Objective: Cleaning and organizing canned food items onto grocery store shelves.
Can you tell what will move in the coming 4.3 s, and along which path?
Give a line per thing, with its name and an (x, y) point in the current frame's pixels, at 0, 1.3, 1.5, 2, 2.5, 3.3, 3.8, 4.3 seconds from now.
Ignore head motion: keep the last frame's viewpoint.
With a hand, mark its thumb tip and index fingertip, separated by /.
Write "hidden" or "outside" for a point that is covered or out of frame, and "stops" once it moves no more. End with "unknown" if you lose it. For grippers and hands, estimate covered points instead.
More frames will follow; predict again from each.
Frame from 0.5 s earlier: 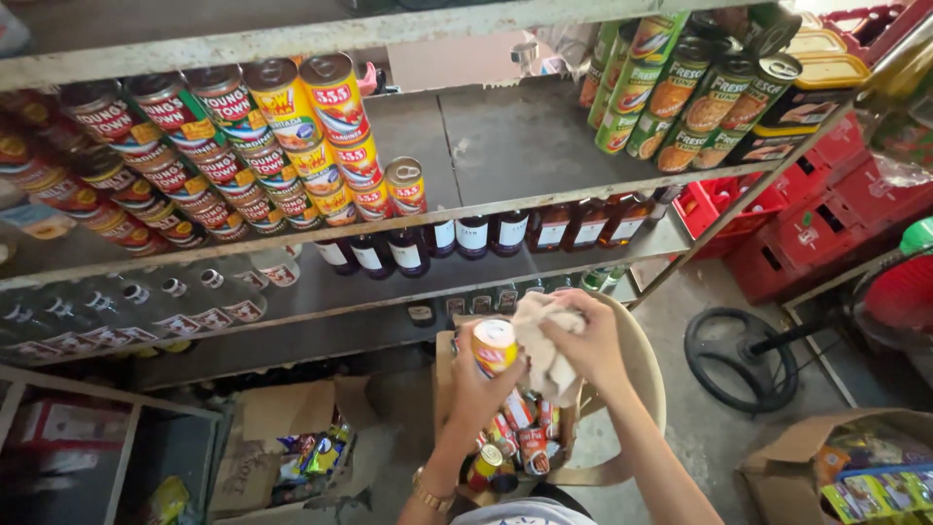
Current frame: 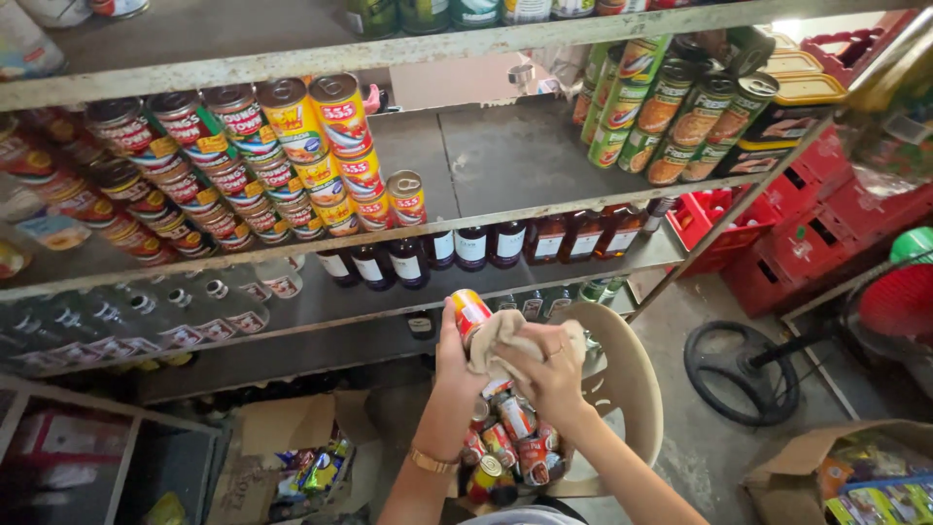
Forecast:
yellow and red 555 sardine can: (472, 318) (480, 323) (482, 321) (492, 319) (503, 317) (505, 348) (511, 346) (499, 355)
beige wiping cloth: (513, 344) (513, 350) (538, 345) (501, 338) (522, 330) (524, 320) (530, 317) (513, 335)
left hand: (449, 299)/(500, 303) (455, 304)/(510, 318) (453, 303)/(501, 304) (481, 329)/(483, 303) (481, 312)/(507, 309) (476, 316)/(501, 324) (529, 334)/(518, 331) (479, 331)/(490, 320)
right hand: (506, 364)/(496, 344) (519, 376)/(496, 354) (553, 354)/(533, 339) (514, 315)/(507, 279) (524, 315)/(520, 281) (542, 290)/(523, 290) (542, 294)/(514, 308) (515, 307)/(504, 304)

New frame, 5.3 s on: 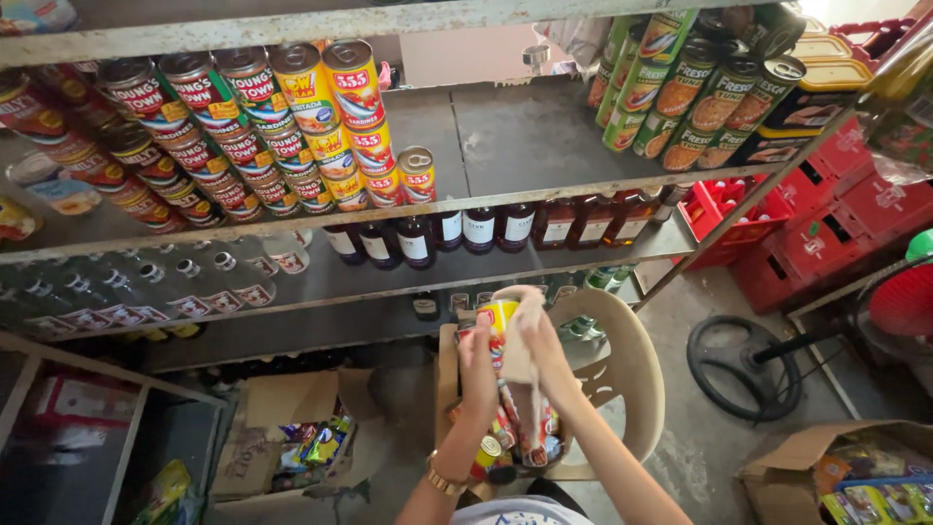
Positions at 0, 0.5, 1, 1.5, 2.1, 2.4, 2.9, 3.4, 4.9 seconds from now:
yellow and red 555 sardine can: (497, 332) (519, 352) (502, 352) (505, 360) (490, 357) (488, 357) (495, 356) (466, 345) (489, 391)
beige wiping cloth: (520, 347) (541, 312) (549, 368) (544, 356) (528, 385) (525, 361) (524, 368) (559, 340) (533, 378)
left hand: (481, 322)/(500, 338) (541, 374)/(528, 336) (523, 372)/(507, 321) (520, 381)/(513, 328) (515, 373)/(501, 329) (509, 380)/(495, 328) (516, 372)/(501, 326) (452, 322)/(454, 316) (477, 369)/(491, 370)
right hand: (536, 320)/(522, 305) (543, 301)/(532, 300) (542, 369)/(525, 344) (549, 362)/(525, 336) (521, 385)/(502, 368) (531, 371)/(524, 341) (534, 380)/(527, 351) (545, 346)/(553, 321) (527, 366)/(537, 345)

